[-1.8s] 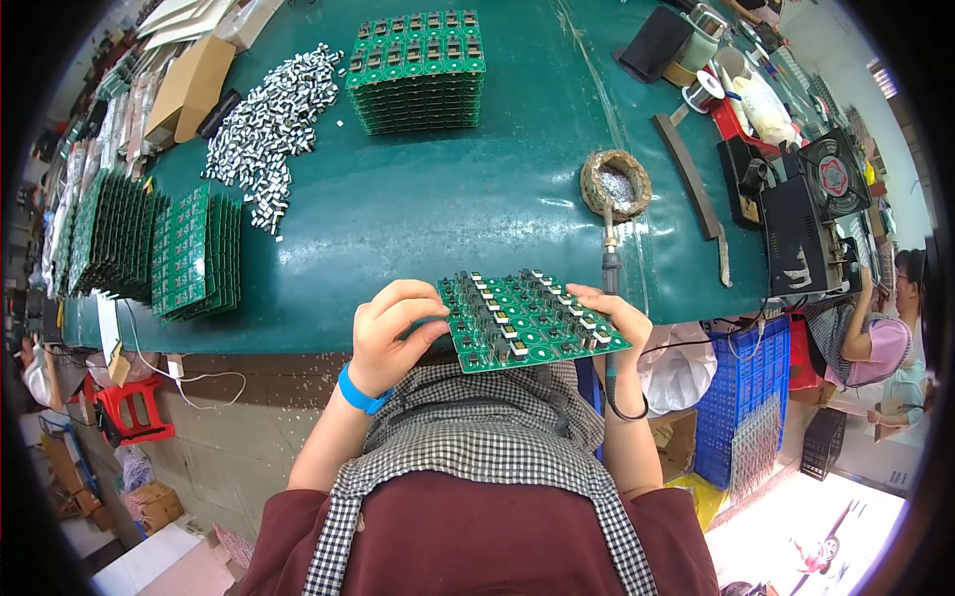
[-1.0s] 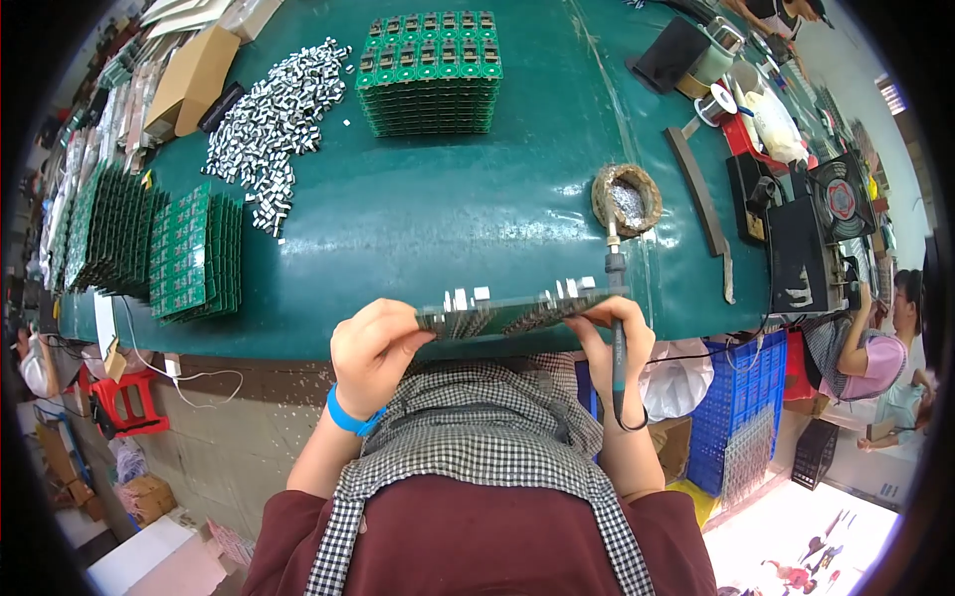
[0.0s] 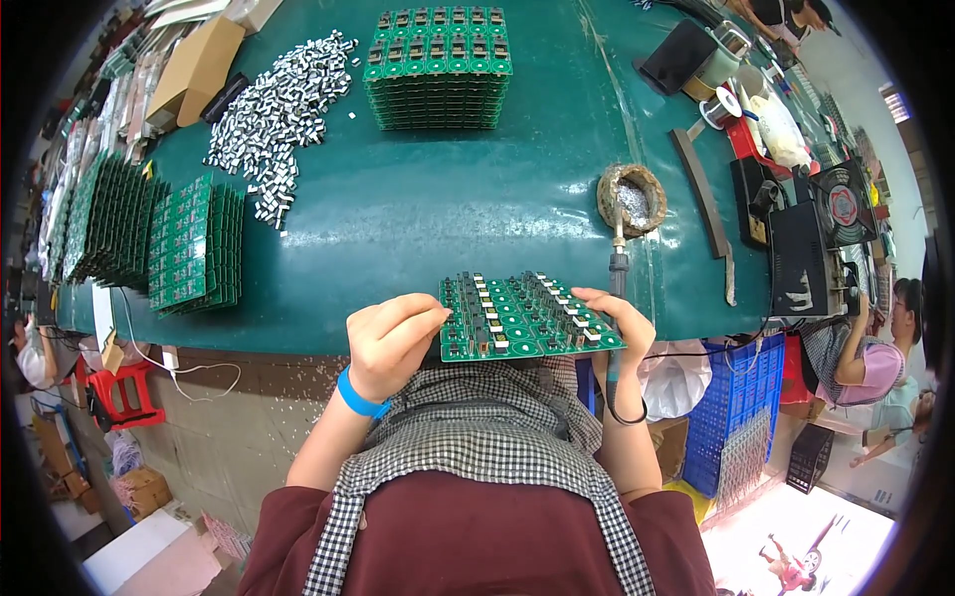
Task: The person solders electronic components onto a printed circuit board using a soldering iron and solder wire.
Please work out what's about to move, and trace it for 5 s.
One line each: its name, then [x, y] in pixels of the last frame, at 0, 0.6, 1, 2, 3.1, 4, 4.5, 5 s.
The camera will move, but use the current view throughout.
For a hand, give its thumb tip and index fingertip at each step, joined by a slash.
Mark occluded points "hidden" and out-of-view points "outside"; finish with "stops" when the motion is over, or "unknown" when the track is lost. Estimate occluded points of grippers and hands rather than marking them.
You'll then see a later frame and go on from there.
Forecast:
green circuit board panel: [524, 316] [511, 338] [505, 349] stops
soldering iron: [618, 274] [610, 304] [605, 317] [601, 327] [601, 325] stops
left hand: [438, 320]/[440, 312] [430, 352]/[450, 336] [434, 366]/[471, 349] [469, 397]/[467, 381] [469, 376]/[467, 362] [470, 335]/[469, 321] [473, 331]/[466, 319] [429, 360]/[438, 339]
right hand: [582, 312]/[589, 302] [576, 323]/[586, 323] [572, 334]/[581, 334] stops

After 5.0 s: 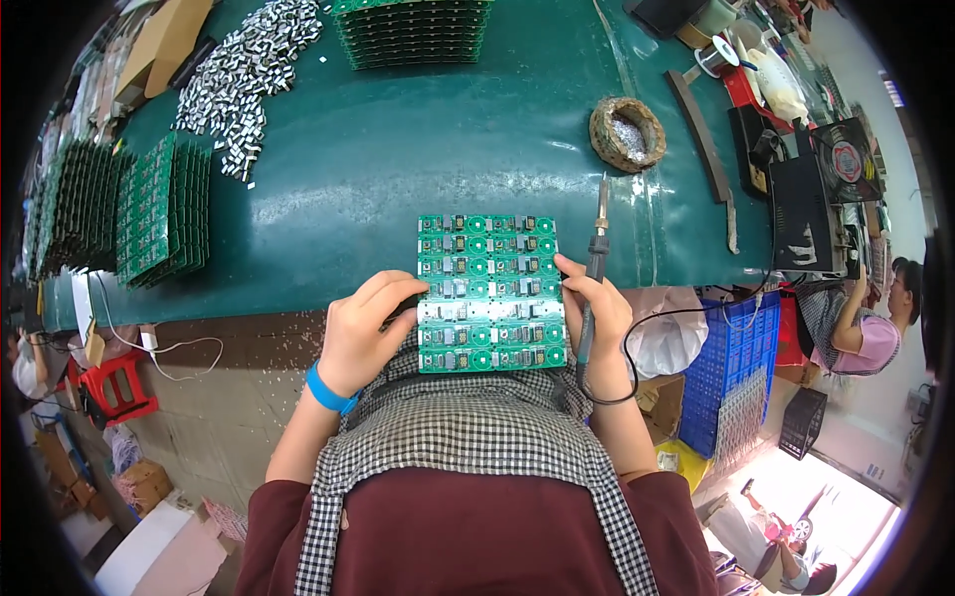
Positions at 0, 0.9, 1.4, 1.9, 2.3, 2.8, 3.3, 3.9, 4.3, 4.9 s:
green circuit board panel: [489, 291] [489, 281] [486, 278] [483, 274] [484, 276] [489, 226] [478, 250] [471, 255] stops
soldering iron: [597, 262] [602, 246] [600, 246] [601, 246] [601, 245] [595, 209] [592, 219] [561, 169] [548, 168] [553, 188]
left hand: [410, 310]/[420, 287] [400, 285]/[412, 266] [394, 282]/[397, 272] [387, 280]/[393, 264] [388, 272]/[388, 264] [420, 227]/[411, 220] [386, 250]/[400, 237] [399, 265]/[398, 228] stops

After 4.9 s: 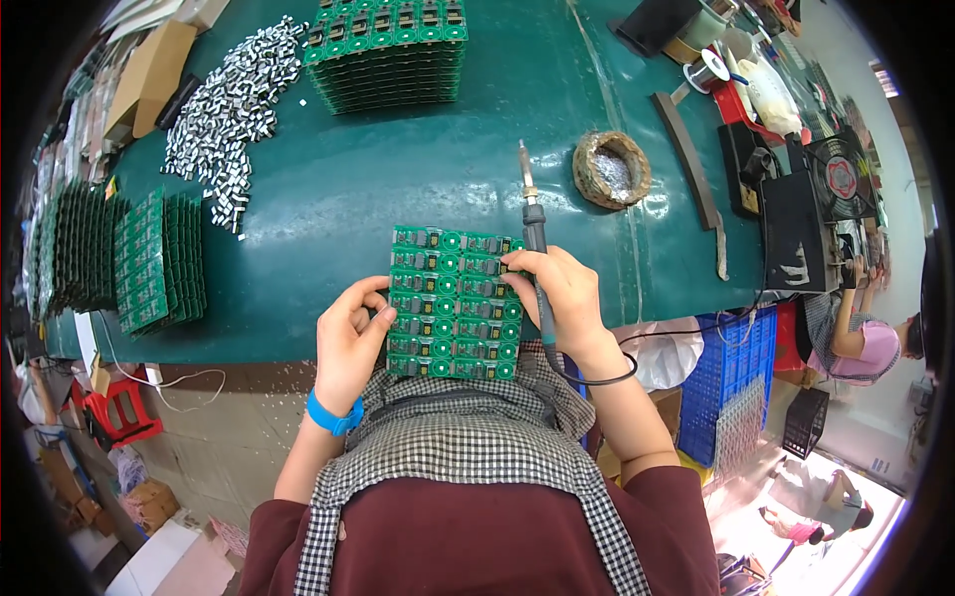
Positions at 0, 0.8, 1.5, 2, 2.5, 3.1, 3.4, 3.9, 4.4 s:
soldering iron: [536, 231] [579, 323] [576, 338] [540, 299] [561, 311] [563, 334] [568, 340] [538, 340] [581, 349]
left hand: [389, 314]/[386, 280] [387, 309]/[384, 276] [385, 311]/[383, 301] [385, 313]/[383, 304] [386, 311]/[384, 302] [391, 316]/[393, 304] [388, 314]/[389, 303] [391, 313]/[394, 304] [379, 324]/[387, 312]
right hand: [512, 278]/[516, 263] [542, 342]/[549, 343] [530, 351]/[546, 354] [502, 339]/[516, 328] [517, 343]/[533, 341] [521, 356]/[529, 356] [519, 367]/[538, 369] [497, 375]/[515, 374] [529, 366]/[544, 372]

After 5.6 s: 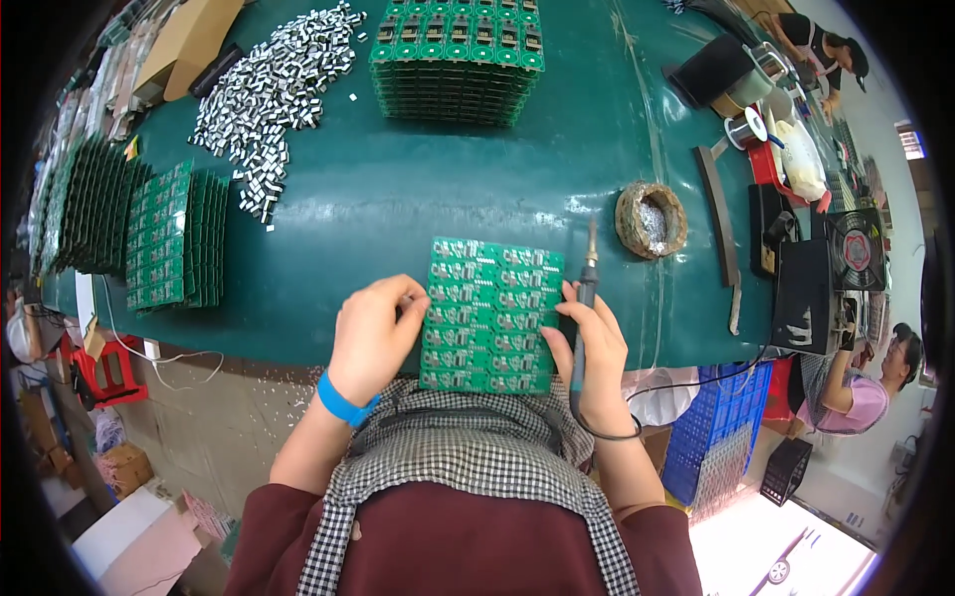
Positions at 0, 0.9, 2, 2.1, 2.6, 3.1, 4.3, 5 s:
green circuit board panel: [491, 316] [470, 309] stops
soldering iron: [586, 295] [586, 327] [567, 319] [566, 325] [577, 341] [564, 341] [555, 371] [556, 384]
thin solder wire: hidden hidden [509, 257] [511, 258] [510, 287] [511, 280] [509, 303] [504, 318]
left hand: [420, 305]/[415, 304] [465, 255]/[459, 248] [499, 266]/[497, 259] [497, 272]/[500, 261] [491, 292]/[498, 278] [494, 288]/[502, 275] [497, 310]/[501, 299] [490, 324]/[495, 316]
right hand: [545, 332]/[563, 307] [581, 365]/[599, 324] [571, 332]/[578, 318] [566, 338]/[576, 323] [580, 357]/[589, 340] [571, 353]/[576, 337] [562, 381]/[565, 368] [564, 396]/[566, 380]

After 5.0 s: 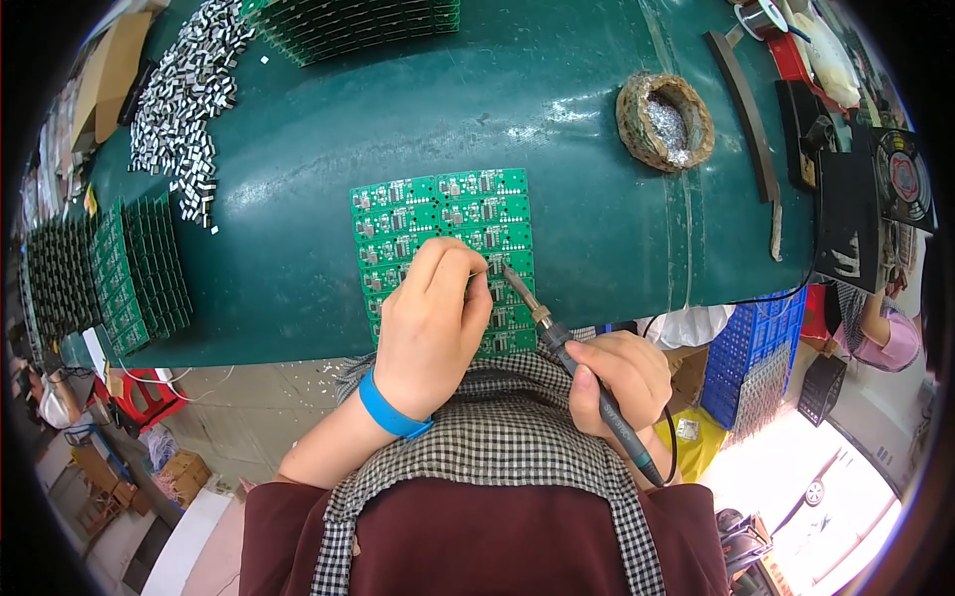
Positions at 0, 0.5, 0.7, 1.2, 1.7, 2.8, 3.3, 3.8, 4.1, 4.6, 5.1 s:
green circuit board panel: [445, 268] [445, 268] [445, 268] [445, 268] [445, 268] [445, 268] [445, 268] [474, 244] stops
soldering iron: [564, 349] [561, 359] [574, 370] [561, 374] [566, 393] [564, 407] [563, 416] [618, 379] [586, 318] [519, 232] [513, 231]
thin solder wire: [491, 270] [498, 275] [492, 293] [499, 292] [497, 310] [496, 331] [504, 341] [401, 272] [330, 223] [404, 184] [411, 185]
left hand: [476, 279]/[477, 271] [481, 281]/[478, 278] [479, 297]/[478, 293] [485, 298]/[486, 293] [478, 316]/[481, 314] [477, 340]/[481, 334] [488, 345]/[490, 341] [420, 323]/[415, 319] [332, 242]/[325, 238] [400, 207]/[386, 200] [407, 204]/[396, 199]
right hand: [576, 362]/[575, 344] [573, 374]/[576, 358] [580, 385]/[582, 369] [568, 388]/[568, 375] [576, 403]/[576, 391] [574, 413]/[572, 404] [575, 425]/[573, 415] [613, 406]/[629, 384] [598, 350]/[611, 314] [543, 238]/[539, 220] [535, 240]/[529, 220]

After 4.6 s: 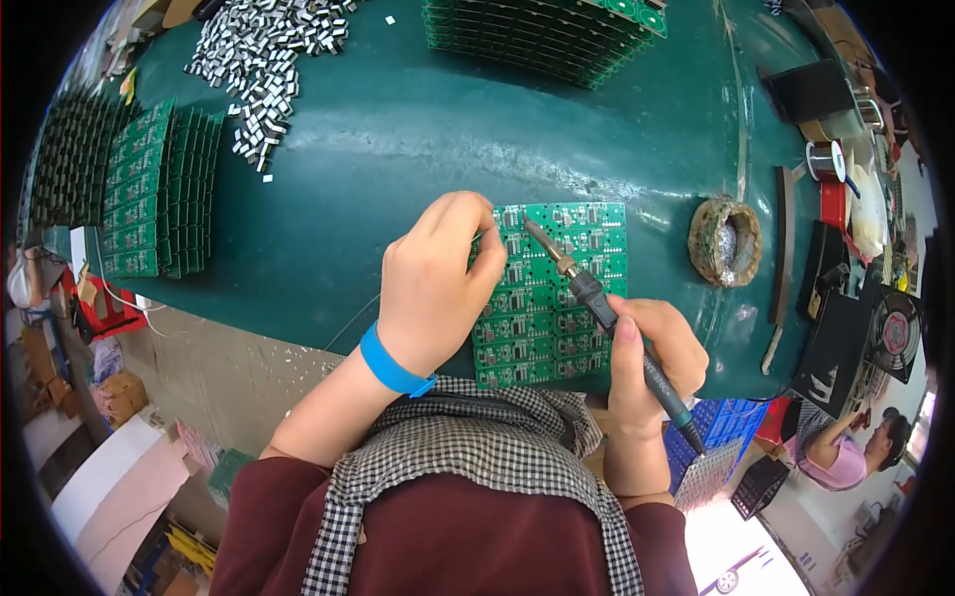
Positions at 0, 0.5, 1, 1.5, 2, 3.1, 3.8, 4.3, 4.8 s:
soldering iron: [595, 302] [591, 300] [635, 316] [609, 347] [588, 328] [577, 353] [572, 379] [568, 391] [567, 400]
thin solder wire: [500, 216] [505, 219] [495, 257] [503, 257] [522, 236] [519, 260] [513, 289] [516, 299] [512, 313]
left hand: [486, 235]/[480, 226] [492, 234]/[488, 228] [485, 265]/[477, 259] [485, 261]/[486, 258] [505, 250]/[503, 240] [502, 275]/[504, 265] [493, 297]/[498, 288] [497, 303]/[504, 298] [493, 320]/[498, 312]
right hand: [613, 315]/[617, 300] [605, 314]/[609, 297] [642, 354]/[647, 322] [606, 382]/[619, 352] [598, 345]/[605, 329] [588, 375]/[597, 358] [586, 398]/[592, 383] [582, 410]/[587, 394] [580, 420]/[585, 404]

